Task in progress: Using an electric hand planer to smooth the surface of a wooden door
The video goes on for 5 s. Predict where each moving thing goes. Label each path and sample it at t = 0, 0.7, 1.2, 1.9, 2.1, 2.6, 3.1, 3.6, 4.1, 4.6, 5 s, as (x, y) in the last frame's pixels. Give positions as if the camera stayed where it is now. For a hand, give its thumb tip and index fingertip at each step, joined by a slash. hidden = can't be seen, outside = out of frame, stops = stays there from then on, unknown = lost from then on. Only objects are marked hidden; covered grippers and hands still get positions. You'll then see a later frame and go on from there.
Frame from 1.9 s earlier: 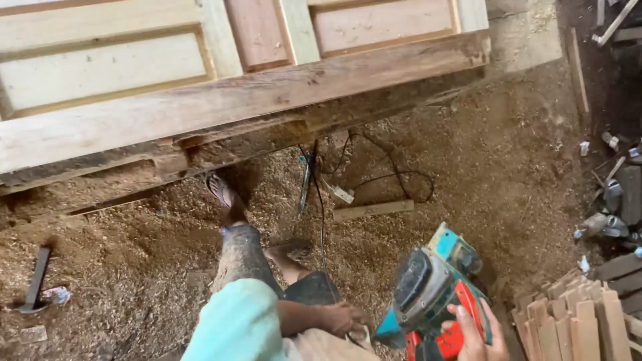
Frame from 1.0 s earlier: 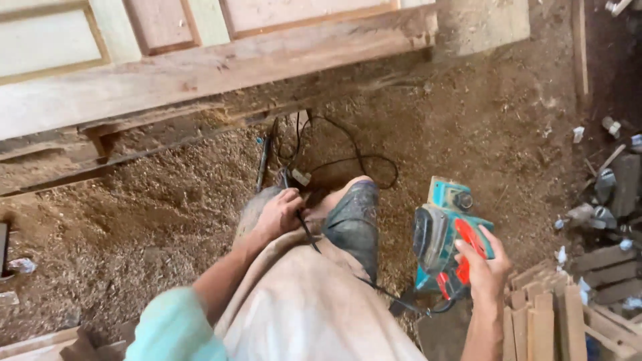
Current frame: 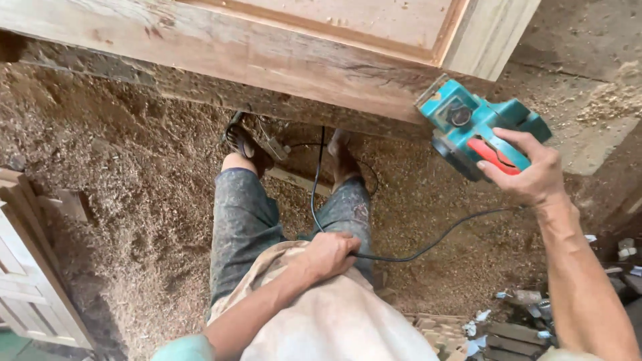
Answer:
teal electric hand planer: (481, 132) (261, 64) (34, 10) outside outside outside outside (381, 146) (480, 140) (316, 87) (119, 41)
black power cord: (376, 258) (324, 209) (247, 187) (110, 117) (47, 77) outside (145, 185) (300, 238) (395, 267) (383, 230) (317, 181)
left hand: (352, 257)/(349, 252) (286, 211)/(283, 207) (215, 196)/(217, 191) (110, 153)/(114, 153) (64, 125)/(71, 132) outside (137, 180)/(140, 179) (294, 240)/(291, 233) (367, 248)/(364, 245) (317, 236)/(311, 229) (267, 215)/(263, 210)
right hand: (482, 164)/(497, 133) (269, 99)/(259, 56) (52, 44)/(34, 0) outside outside outside outside (383, 170)/(400, 142) (486, 168)/(503, 144) (325, 119)/(322, 89) (128, 64)/(126, 33)

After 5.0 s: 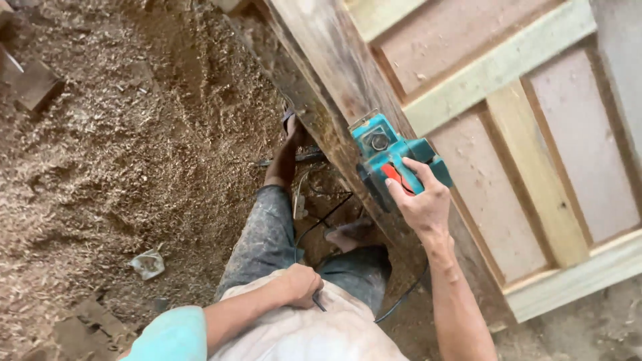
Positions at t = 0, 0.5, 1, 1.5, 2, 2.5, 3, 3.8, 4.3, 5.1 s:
teal electric hand planer: (396, 163) outside outside outside (459, 151) (546, 309) outside outside outside outside
black power cord: (386, 314) (362, 140) (264, 17) (324, 103) (280, 170) (429, 360) outside outside outside outside
left hand: (319, 306)/(312, 295) (293, 201)/(293, 203) (247, 50)/(239, 59) (254, 134)/(248, 136) (294, 147)/(280, 142) (406, 251)/(392, 249) (535, 352)/(535, 347) (587, 224)/(592, 217) (506, 79)/(493, 50) (500, 77)/(495, 50)
right hand: (390, 181)/(404, 162) outside outside outside (447, 155)/(484, 148) (544, 317)/(559, 313) outside outside outside outside

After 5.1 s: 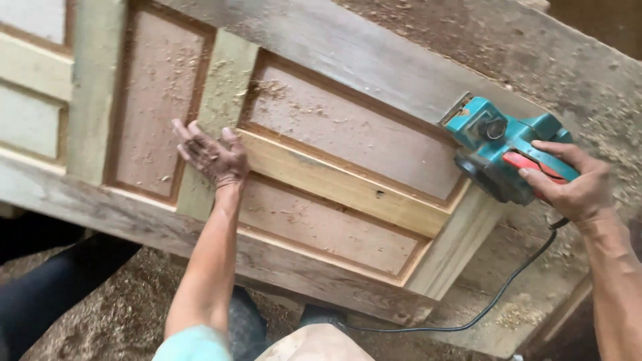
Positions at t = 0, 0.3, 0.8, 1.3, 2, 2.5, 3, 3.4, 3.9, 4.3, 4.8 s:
teal electric hand planer: (507, 148) (403, 98) (258, 28) outside (551, 177) (474, 94) outside (380, 30) (577, 156) (530, 114) (378, 33)
black power cord: (492, 306) (444, 268) (340, 212) (259, 190) (502, 312) (490, 266) (329, 171) (401, 227) (544, 305) (534, 271) (422, 213)
left hand: (223, 130)/(188, 121) (228, 133)/(199, 123) (235, 131)/(197, 117) (232, 127)/(196, 114) (227, 118)/(185, 106) (227, 121)/(195, 110) (231, 117)/(198, 106) (237, 123)/(196, 106) (227, 115)/(200, 106) (224, 115)/(195, 108) (226, 115)/(194, 105)
right hand: (525, 171)/(538, 146) (416, 113)/(422, 84) (257, 38)/outside outside (577, 192)/(588, 175) (491, 111)/(502, 86) outside (385, 49)/(395, 8) (600, 171)/(618, 153) (551, 134)/(564, 108) (396, 44)/(397, 9)

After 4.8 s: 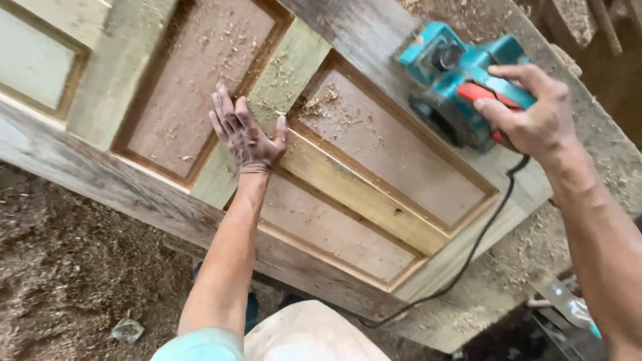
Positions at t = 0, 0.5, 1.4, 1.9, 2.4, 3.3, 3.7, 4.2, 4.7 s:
teal electric hand planer: (466, 87) (397, 5) (539, 183) (576, 212) (526, 138) outside outside outside hidden
black power cord: (466, 263) (410, 210) (492, 319) (527, 335) (521, 288) (335, 171) (162, 67) outside outside
left hand: (280, 116)/(247, 97) (280, 114)/(244, 90) (281, 118)/(258, 99) (283, 119)/(264, 105) (272, 121)/(256, 105) unknown
right hand: (482, 104)/(492, 72) (413, 18)/outside (552, 198)/(567, 183) (593, 228)/(608, 218) (539, 154)/(552, 136) outside outside outside unknown

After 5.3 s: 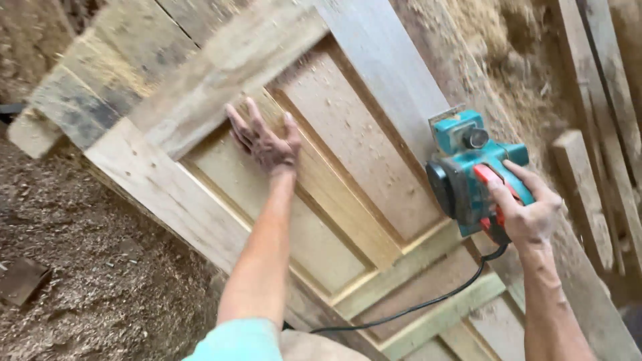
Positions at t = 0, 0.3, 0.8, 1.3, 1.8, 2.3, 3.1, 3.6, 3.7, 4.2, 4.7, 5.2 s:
teal electric hand planer: (476, 175) (502, 241) (402, 77) (363, 16) (487, 238) (397, 96) (406, 223) outside outside outside outside (438, 288)
black power cord: (426, 304) (453, 350) (400, 246) (360, 190) (437, 354) (403, 251) (372, 345) outside outside outside outside (346, 353)
left hand: (287, 117)/(248, 102) (287, 117)/(254, 102) (291, 114)/(255, 97) (290, 116)/(255, 99) (285, 114)/(250, 101) (289, 111)/(252, 94) (282, 117)/(248, 98) (347, 194)/(325, 176) (382, 249)/(375, 228) (317, 293)/(311, 280) (295, 234)/(269, 213) (297, 239)/(272, 213)
right hand: (494, 184)/(507, 166) (518, 258)/(529, 241) (412, 72)/(419, 47) (372, 6)/outside (502, 261)/(513, 241) (407, 103)/(416, 77) (409, 238)/(437, 210) outside outside outside outside (441, 292)/(465, 293)

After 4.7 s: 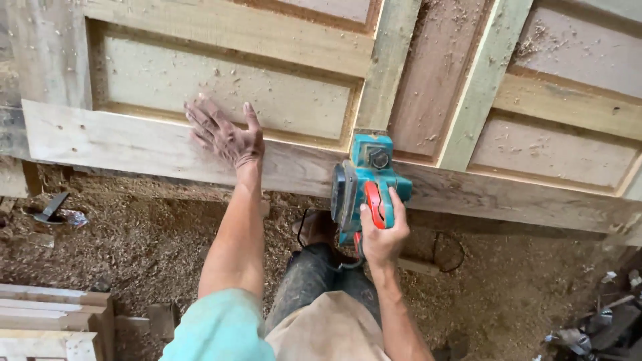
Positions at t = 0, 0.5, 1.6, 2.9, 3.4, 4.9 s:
teal electric hand planer: (368, 191) (408, 14) (379, 124) (348, 45) outside outside
black power cord: (346, 266) (358, 155) (355, 205) (400, 144) (195, 96) (580, 103)
left hand: (251, 104)/(202, 95) (253, 104)/(202, 90) (254, 107)/(205, 91) (130, 129)/(97, 150) (117, 115)/(78, 141) (272, 5)/(234, 14)
right hand: (364, 204)/(390, 187) (411, 12)/outside (373, 140)/(401, 121) (370, 70)/(361, 30) outside outside

